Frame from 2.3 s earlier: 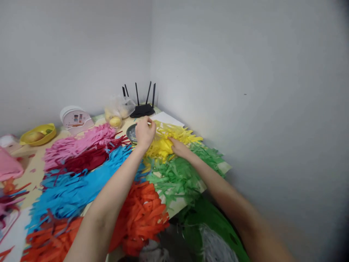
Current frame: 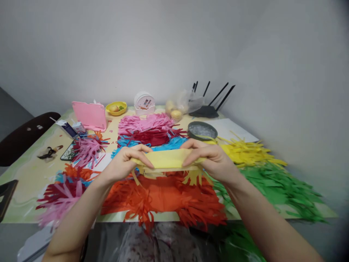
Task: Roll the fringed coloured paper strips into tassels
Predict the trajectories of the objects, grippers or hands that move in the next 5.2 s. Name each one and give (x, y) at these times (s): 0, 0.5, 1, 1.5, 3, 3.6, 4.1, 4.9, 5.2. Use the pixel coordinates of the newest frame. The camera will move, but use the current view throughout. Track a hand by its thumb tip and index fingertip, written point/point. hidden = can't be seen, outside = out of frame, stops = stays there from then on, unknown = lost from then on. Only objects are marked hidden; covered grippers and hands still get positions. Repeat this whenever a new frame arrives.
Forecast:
yellow fringed paper strip: (166, 159) (168, 164) (167, 167) (168, 162) (170, 165) (169, 166) (170, 171) (169, 180) (162, 169)
left hand: (145, 161)/(151, 170) (161, 169)/(154, 171) (158, 167)/(153, 173) (153, 160)/(156, 164) (159, 167)/(158, 170) (157, 166)/(161, 166) (154, 170)/(156, 178) (157, 177)/(165, 179) (154, 165)/(162, 164)
right hand: (188, 158)/(183, 168) (192, 161)/(180, 174) (175, 167)/(181, 173) (186, 164)/(181, 165) (184, 166)/(180, 171) (183, 167)/(177, 166) (188, 175)/(181, 177) (168, 178)/(166, 185) (162, 173)/(157, 174)

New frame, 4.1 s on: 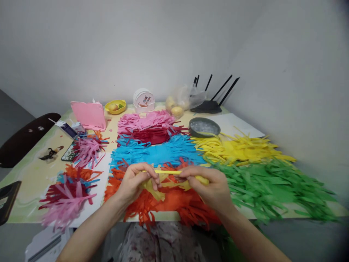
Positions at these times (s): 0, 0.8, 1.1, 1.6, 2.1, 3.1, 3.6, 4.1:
yellow fringed paper strip: (168, 172) (167, 181) (159, 170) (162, 150) (147, 142) (148, 163) (150, 169) (150, 175)
small clear plastic ring: hidden hidden hidden hidden hidden (159, 158) (159, 163) (157, 169)
left hand: (152, 171)/(154, 179) (155, 178)/(163, 180) (152, 166)/(160, 165) (158, 141)/(161, 138) (144, 129)/(145, 135) (154, 160)/(155, 160) (155, 166)/(158, 166) (156, 170)/(156, 172)
right hand: (187, 176)/(180, 179) (166, 180)/(164, 187) (159, 175)/(155, 175) (161, 143)/(159, 138) (194, 125)/(195, 123) (159, 159)/(160, 159) (160, 166)/(160, 165) (158, 169)/(158, 169)

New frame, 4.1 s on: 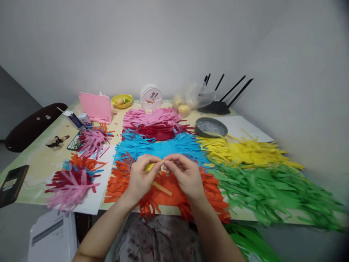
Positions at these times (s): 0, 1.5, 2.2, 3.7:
yellow fringed paper strip: (155, 167) (77, 146) (85, 143) hidden
left hand: (162, 163)/(161, 165) (68, 136)/(69, 136) (106, 136)/(107, 133) (249, 155)/(243, 150)
right hand: (164, 161)/(164, 162) (156, 167)/(154, 163) (236, 162)/(232, 163) (265, 152)/(262, 155)

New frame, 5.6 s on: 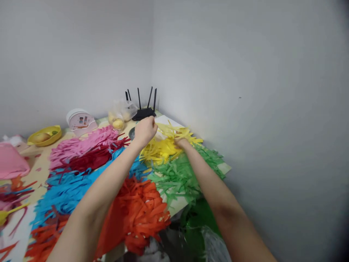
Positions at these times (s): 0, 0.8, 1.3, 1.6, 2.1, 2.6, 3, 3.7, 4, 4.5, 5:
yellow fringed paper strip: (165, 133) (101, 168) (64, 215) (70, 215) (70, 217) (68, 226) (77, 220) (72, 228) (76, 227) (76, 223) (72, 224)
left hand: (153, 125)/(154, 125) (77, 190)/(80, 190) (44, 219)/(48, 214) (44, 220)/(57, 207) (35, 237)/(47, 235) (50, 237)/(56, 232) (60, 225)/(45, 240) (54, 230)/(35, 251) (58, 237)/(51, 241) (56, 231)/(56, 237) (45, 238)/(49, 246)

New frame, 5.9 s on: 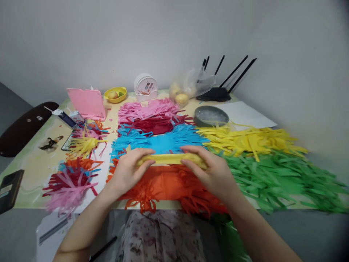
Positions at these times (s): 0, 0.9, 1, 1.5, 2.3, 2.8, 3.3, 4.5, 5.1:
yellow fringed paper strip: (167, 159) (166, 161) (166, 162) (167, 163) (165, 175) (164, 171) (156, 166) (139, 136) (144, 142)
left hand: (152, 161)/(152, 157) (151, 160)/(147, 167) (153, 161)/(146, 166) (152, 162)/(153, 161) (153, 176)/(158, 177) (150, 166)/(156, 167) (148, 164)/(156, 163) (134, 121)/(134, 127) (153, 133)/(152, 135)
right hand: (183, 160)/(182, 154) (185, 162)/(181, 165) (183, 162)/(179, 160) (181, 162)/(178, 162) (188, 175)/(179, 182) (185, 158)/(178, 152) (154, 171)/(157, 171) (200, 114)/(203, 111) (167, 130)/(165, 131)

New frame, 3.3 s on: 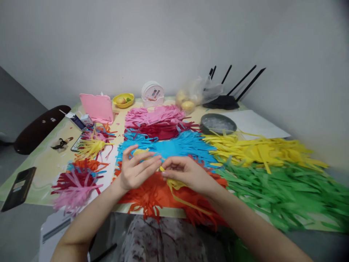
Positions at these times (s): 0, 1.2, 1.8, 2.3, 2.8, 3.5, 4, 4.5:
yellow fringed paper strip: (162, 170) (146, 140) (151, 146) (152, 159) (157, 170) (164, 183) (161, 184) (57, 197)
small clear plastic ring: hidden hidden (170, 137) (164, 153) (167, 164) (165, 171) hidden hidden
left hand: (154, 168)/(162, 167) (142, 125)/(141, 131) (159, 138)/(159, 139) (159, 155)/(160, 157) (163, 166)/(164, 169) (165, 172)/(163, 173) (165, 177)/(164, 177) (50, 192)/(52, 186)
right hand: (160, 174)/(162, 175) (207, 121)/(210, 118) (174, 135)/(171, 136) (164, 156)/(165, 154) (170, 165)/(167, 166) (168, 170)/(166, 170) (173, 169)/(175, 178) unknown

